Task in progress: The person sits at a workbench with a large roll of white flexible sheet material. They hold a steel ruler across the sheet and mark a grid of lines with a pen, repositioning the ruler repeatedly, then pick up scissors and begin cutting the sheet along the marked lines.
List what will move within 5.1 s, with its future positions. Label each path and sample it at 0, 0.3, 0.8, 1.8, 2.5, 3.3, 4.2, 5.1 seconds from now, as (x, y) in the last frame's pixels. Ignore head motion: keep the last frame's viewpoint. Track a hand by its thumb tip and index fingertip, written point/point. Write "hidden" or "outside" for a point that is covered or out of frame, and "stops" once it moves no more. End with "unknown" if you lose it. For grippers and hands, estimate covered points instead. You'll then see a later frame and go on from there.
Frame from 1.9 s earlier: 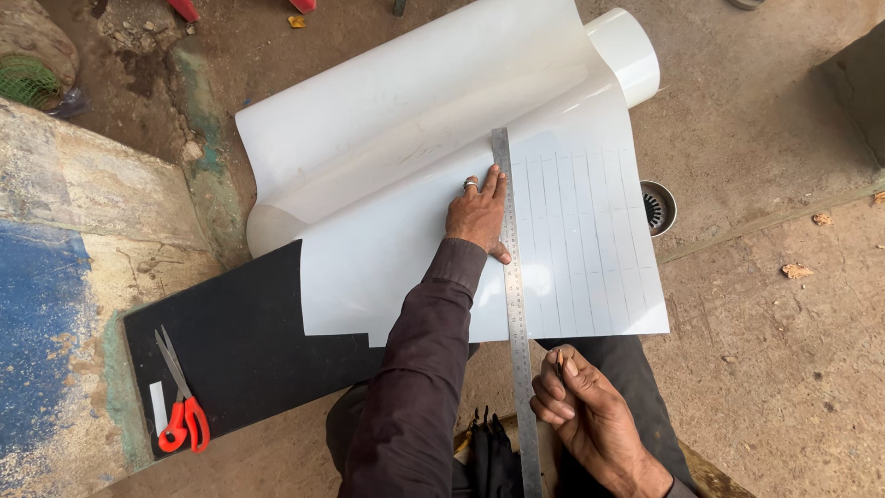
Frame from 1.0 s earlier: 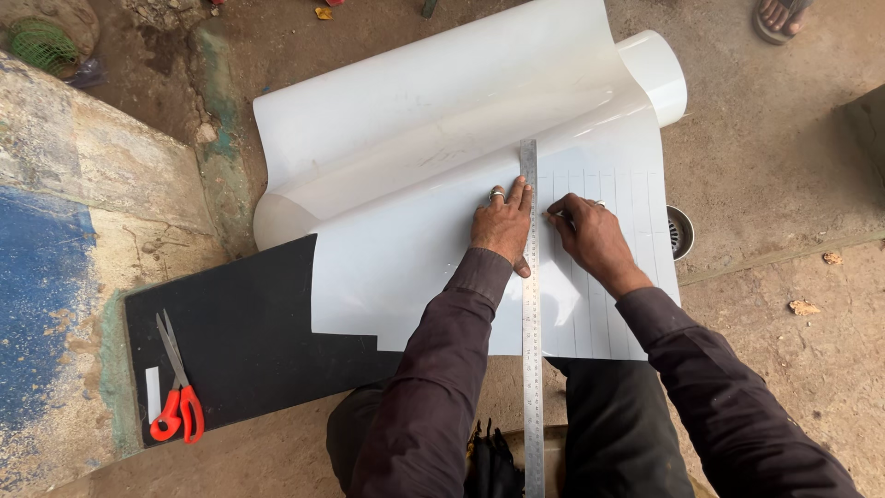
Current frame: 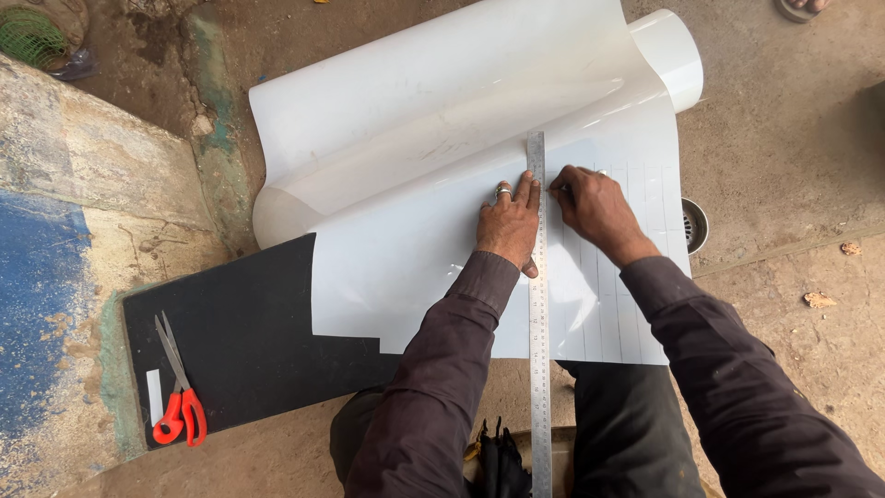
small pen: (557, 190) (556, 165) (557, 189) (560, 288) (583, 409) (586, 379) (586, 367) (586, 359)
left hand: (533, 279)/(535, 180) (532, 280)/(534, 183) (532, 280)/(533, 180) (533, 282)/(534, 183) (532, 285)/(536, 184) (532, 282)/(536, 182) (533, 268)/(537, 166) (534, 259)/(537, 158)
right hand: (556, 191)/(560, 188) (553, 166)/(558, 162) (554, 193)/(557, 193) (556, 290)/(559, 290) (552, 399)/(553, 389) (550, 360)/(548, 372) (554, 350)/(548, 357) (552, 342)/(550, 350)

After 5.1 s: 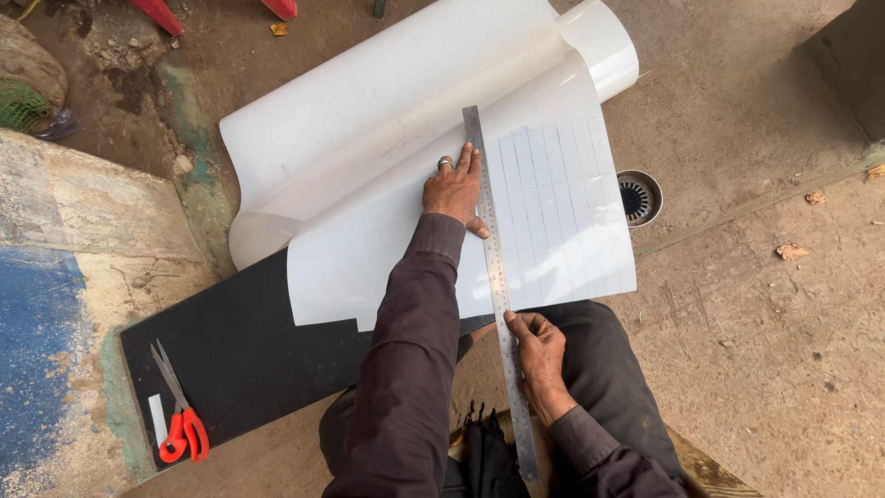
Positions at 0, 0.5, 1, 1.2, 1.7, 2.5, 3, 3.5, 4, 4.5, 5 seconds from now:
long steel ruler: (498, 286) (500, 289) (500, 295) (500, 297) (497, 295) (498, 292) (497, 294) (498, 296) (503, 312) (546, 325) (721, 316)
roll of white flexible sheet: (433, 155) (433, 155) (433, 155) (433, 155) (433, 155) (433, 155) (433, 155) (433, 155) (433, 155) (439, 173) (433, 173)
small pen: (542, 328) (543, 329) (542, 332) (543, 340) (539, 326) (513, 251) (517, 297) (524, 329) (534, 396) (581, 405) (744, 432)
left hand: (485, 243)/(476, 150) (483, 237)/(476, 176) (505, 310)/(482, 209) (506, 310)/(482, 210) (502, 315)/(479, 210) (502, 311)/(479, 210) (501, 313)/(478, 211) (504, 315)/(479, 210) (513, 317)/(466, 235) (512, 328)/(463, 264) (554, 328)/(533, 276)
right hand: (509, 317)/(510, 325) (510, 315)/(509, 325) (511, 318)/(511, 327) (518, 334)/(531, 332) (548, 328)/(533, 322) (509, 251)/(512, 248) (517, 297)/(518, 296) (525, 329)/(525, 324) (518, 393)/(527, 384) (553, 404)/(545, 381) (709, 418)/(694, 393)

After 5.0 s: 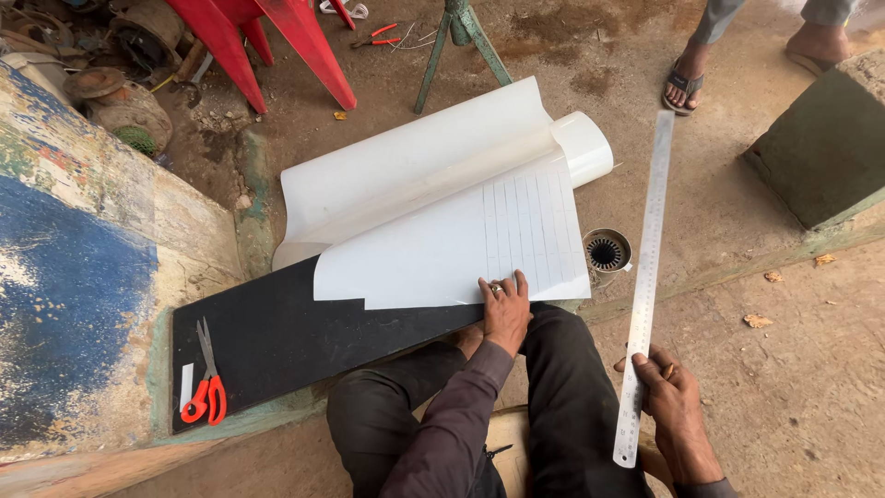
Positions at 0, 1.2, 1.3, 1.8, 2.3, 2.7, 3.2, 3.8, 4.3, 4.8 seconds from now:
long steel ruler: (646, 284) (491, 272) (436, 271) (389, 329) (389, 329) (364, 361) (348, 352) (345, 343) (325, 338) (325, 333)
roll of white flexible sheet: (449, 198) (381, 229) (370, 226) (341, 234) (341, 227) (335, 226) (333, 224) (324, 229) stops
small pen: (668, 372) (553, 349) (499, 328) (457, 354) (449, 352) (428, 388) (436, 385) (443, 386) hidden hidden
left hand: (532, 311)/(516, 264) (273, 375)/(295, 353) (255, 380)/(276, 357) (278, 363)/(242, 363) (300, 353)/(281, 342) (290, 326)/(268, 315) (289, 319)/(269, 306) stops
right hand: (641, 359)/(633, 349) (522, 346)/(518, 354) (476, 332)/(470, 332) (437, 363)/(443, 362) (435, 363)/(440, 359) (411, 398)/(419, 397) (417, 393)/(422, 392) (423, 391)/(427, 391) (351, 369)/(345, 331) (350, 364)/(334, 333)

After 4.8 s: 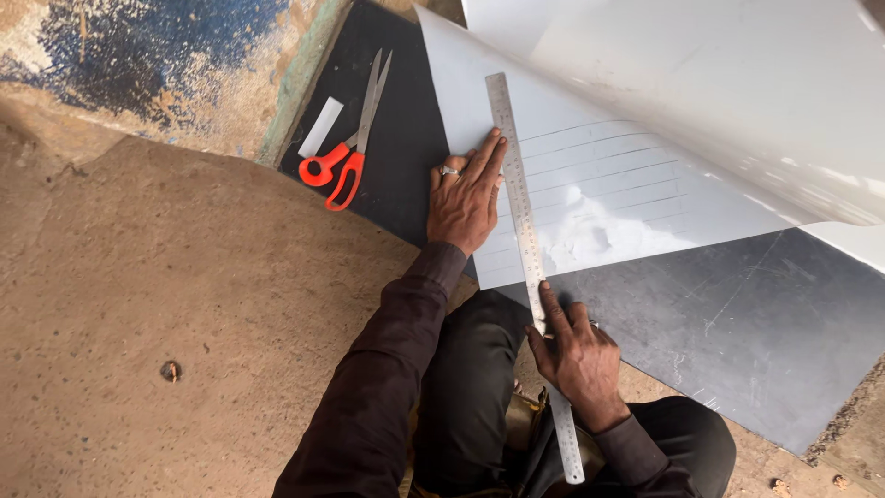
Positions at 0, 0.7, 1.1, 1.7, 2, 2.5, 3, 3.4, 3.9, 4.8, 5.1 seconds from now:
left hand: (498, 181)/(502, 142) (517, 187)/(500, 141) (519, 186)/(503, 138) (522, 183)/(509, 138) (522, 183)/(509, 137) (529, 196)/(505, 138) (525, 261)/(501, 142) stops

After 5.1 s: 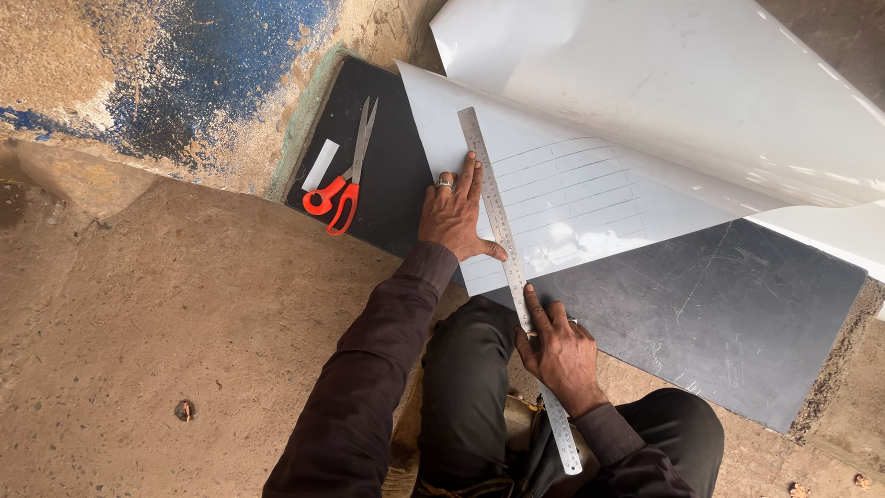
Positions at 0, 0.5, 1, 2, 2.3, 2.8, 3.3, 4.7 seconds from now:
small pen: hidden hidden hidden (549, 277) (522, 225) (514, 212) (496, 152) (535, 282)
right hand: (519, 331)/(531, 288) (518, 331)/(532, 289) (517, 331)/(533, 287) (555, 287)/(551, 277) (526, 229)/(523, 221) (518, 214)/(515, 210) (499, 151)/(496, 148) (542, 284)/(537, 278)

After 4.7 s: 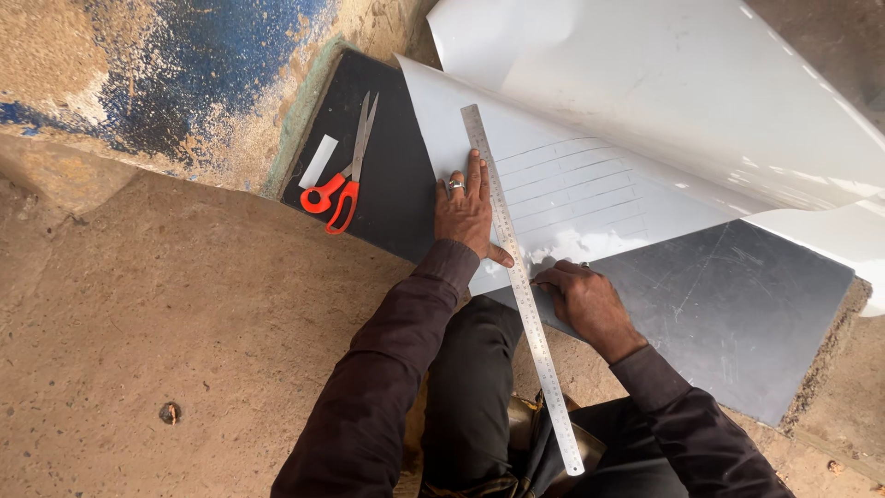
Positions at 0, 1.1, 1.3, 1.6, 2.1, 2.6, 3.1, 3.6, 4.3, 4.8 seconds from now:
long steel ruler: (519, 279) (623, 286) (624, 290) (609, 290) (530, 310) (528, 304) (544, 294) (550, 285) (535, 281) (535, 278)
roll of white flexible sheet: (624, 138) (669, 128) (667, 128) (663, 118) (615, 143) (631, 127) (612, 125) (612, 123) (628, 126) (628, 126)
small pen: (541, 282) (669, 455) (666, 456) (662, 455) (603, 451) (589, 448) (609, 457) (616, 453) (596, 438) (597, 435)
left hand: (512, 272)/(478, 162) (516, 306)/(503, 230) (495, 334)/(504, 241) (493, 297)/(501, 257) (419, 326)/(434, 291) (492, 268)/(478, 239) (522, 235)/(497, 197) (517, 228)/(499, 173) (531, 266)/(507, 181) (531, 265)/(509, 179)
right hand: (549, 284)/(543, 278) (646, 431)/(642, 416) (645, 432)/(643, 418) (640, 432)/(636, 416) (579, 431)/(572, 421) (562, 432)/(561, 423) (582, 430)/(581, 417) (590, 423)/(589, 414) (572, 416)/(574, 403) (572, 415)/(572, 402)

